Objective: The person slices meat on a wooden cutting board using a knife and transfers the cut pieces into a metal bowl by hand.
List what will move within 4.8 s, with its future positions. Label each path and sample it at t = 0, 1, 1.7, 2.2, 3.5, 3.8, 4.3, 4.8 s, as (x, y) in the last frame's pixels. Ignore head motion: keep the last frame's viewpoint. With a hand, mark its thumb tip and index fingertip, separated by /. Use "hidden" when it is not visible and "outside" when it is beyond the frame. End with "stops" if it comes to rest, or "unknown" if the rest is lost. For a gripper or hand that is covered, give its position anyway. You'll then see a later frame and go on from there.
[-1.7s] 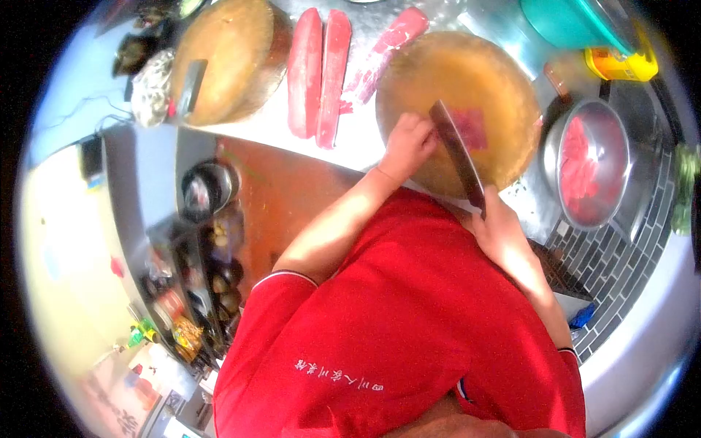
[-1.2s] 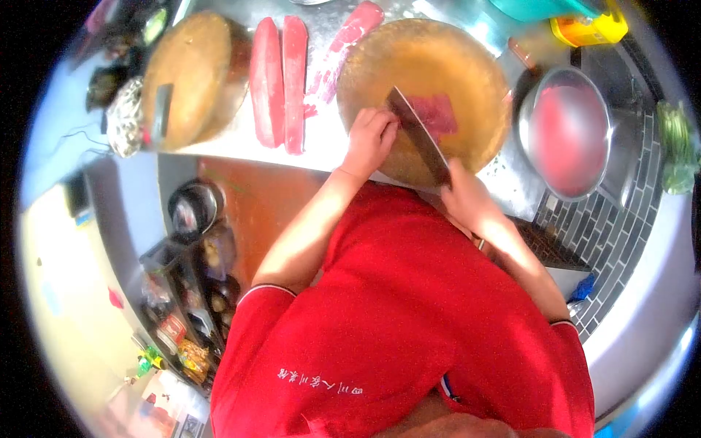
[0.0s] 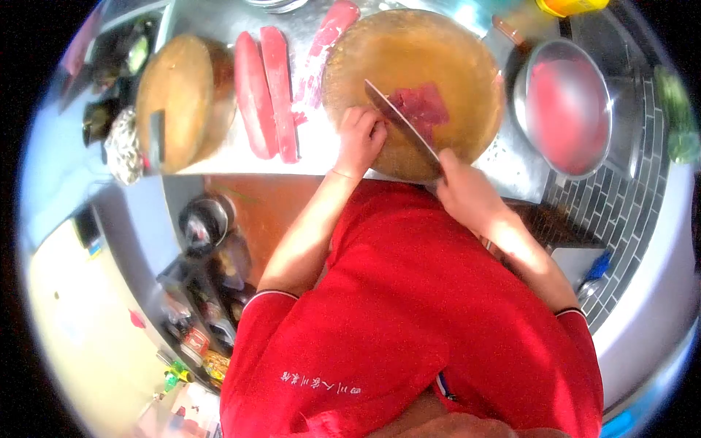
steel cleaver: (403, 123) (418, 124) (434, 116) (461, 109) (421, 130) (495, 137) (620, 246) (543, 138)
pile of raw meat slices: (422, 107) (422, 107) (422, 107) (422, 107) (387, 89) (460, 69) (547, 81) hidden
small meat scrap: (380, 124) (376, 124) (180, 241) hidden hidden hidden hidden hidden
left hand: (381, 124)/(379, 117) (375, 124)/(377, 117) (198, 248)/(187, 246) (299, 199)/(298, 194) (421, 101)/(411, 79) (505, 103)/(507, 74) (597, 102)/(598, 94) (375, 47)/(374, 36)
right hand: (444, 181)/(447, 168) (447, 173)/(453, 156) (463, 169)/(463, 148) (478, 155)/(478, 142) (420, 166)/(425, 156) (482, 176)/(492, 168) (584, 262)/(588, 261) (524, 193)/(531, 188)

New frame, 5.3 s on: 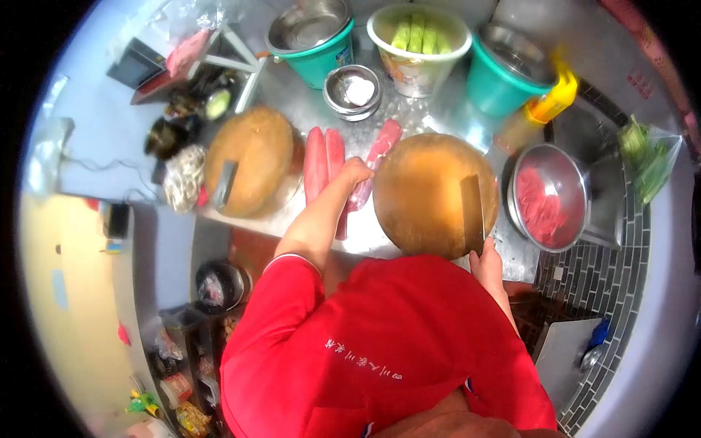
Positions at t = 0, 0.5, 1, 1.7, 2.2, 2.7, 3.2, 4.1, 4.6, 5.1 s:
steel cleaver: (472, 214) (476, 214) (480, 214) (489, 205) (489, 195) (483, 181) (482, 178) (487, 194) (475, 180) (486, 197)
long strip of raw meat: (373, 162) (377, 148) (422, 198) (415, 198) (419, 196) (422, 193) stops
left hand: (371, 174)/(366, 169) (365, 183)/(360, 169) (427, 211)/(437, 191) (466, 203)/(480, 195) (473, 202)/(480, 196) (472, 198)/(479, 194) (470, 199)/(476, 194) (471, 197)/(473, 194) stops
right hand: (473, 252)/(482, 244) (473, 253)/(483, 245) (473, 254)/(483, 245) (487, 251)/(494, 237) (498, 247)/(501, 237) (488, 232)/(491, 223) (489, 230)/(492, 222) (498, 243)/(502, 232) (484, 232)/(487, 221) (499, 249)/(502, 237)

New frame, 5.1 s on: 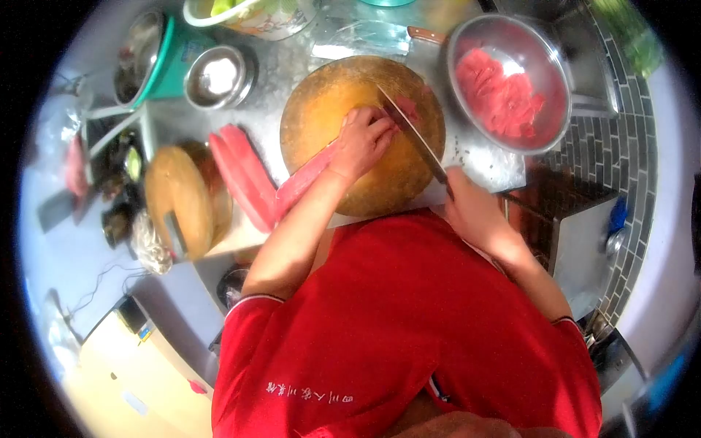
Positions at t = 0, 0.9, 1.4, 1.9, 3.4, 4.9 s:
steel cleaver: (411, 131) (374, 94) (403, 128) (385, 110) (369, 99) (396, 125)
left hand: (392, 133)/(392, 125) (389, 131)/(390, 121) (388, 134)/(387, 124) (385, 130)/(385, 117) (380, 137)/(381, 127) (377, 138)/(378, 128)
right hand: (452, 195)/(451, 179) (413, 150)/(412, 134) (449, 192)/(448, 175) (427, 168)/(423, 151) (409, 157)/(408, 142) (437, 176)/(433, 159)

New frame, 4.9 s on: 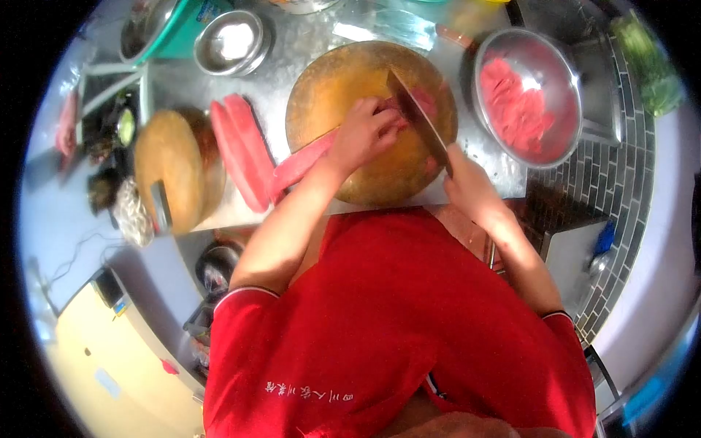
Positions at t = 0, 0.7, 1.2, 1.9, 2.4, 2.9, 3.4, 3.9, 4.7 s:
steel cleaver: (417, 118) (390, 90) (378, 78) (393, 100) (381, 91) (369, 78) (404, 108) (380, 87) (364, 77)
long strip of raw meat: (325, 145) (323, 146) (322, 146) (320, 148) (321, 145) (319, 146) (317, 147) (317, 146) (312, 150)
left hand: (395, 129)/(398, 118) (394, 128)/(398, 113) (392, 129)/(393, 118) (391, 129)/(391, 121) (391, 132)/(390, 123) (390, 127)/(391, 119) (388, 129)/(390, 117) (386, 132)/(387, 125) (383, 129)/(384, 121)
right hand: (451, 175)/(449, 158) (428, 148)/(426, 130) (417, 137)/(414, 121) (430, 163)/(426, 143) (421, 153)/(420, 135) (407, 135)/(404, 118) (442, 177)/(442, 156) (415, 150)/(411, 130) (402, 119)/(401, 104)

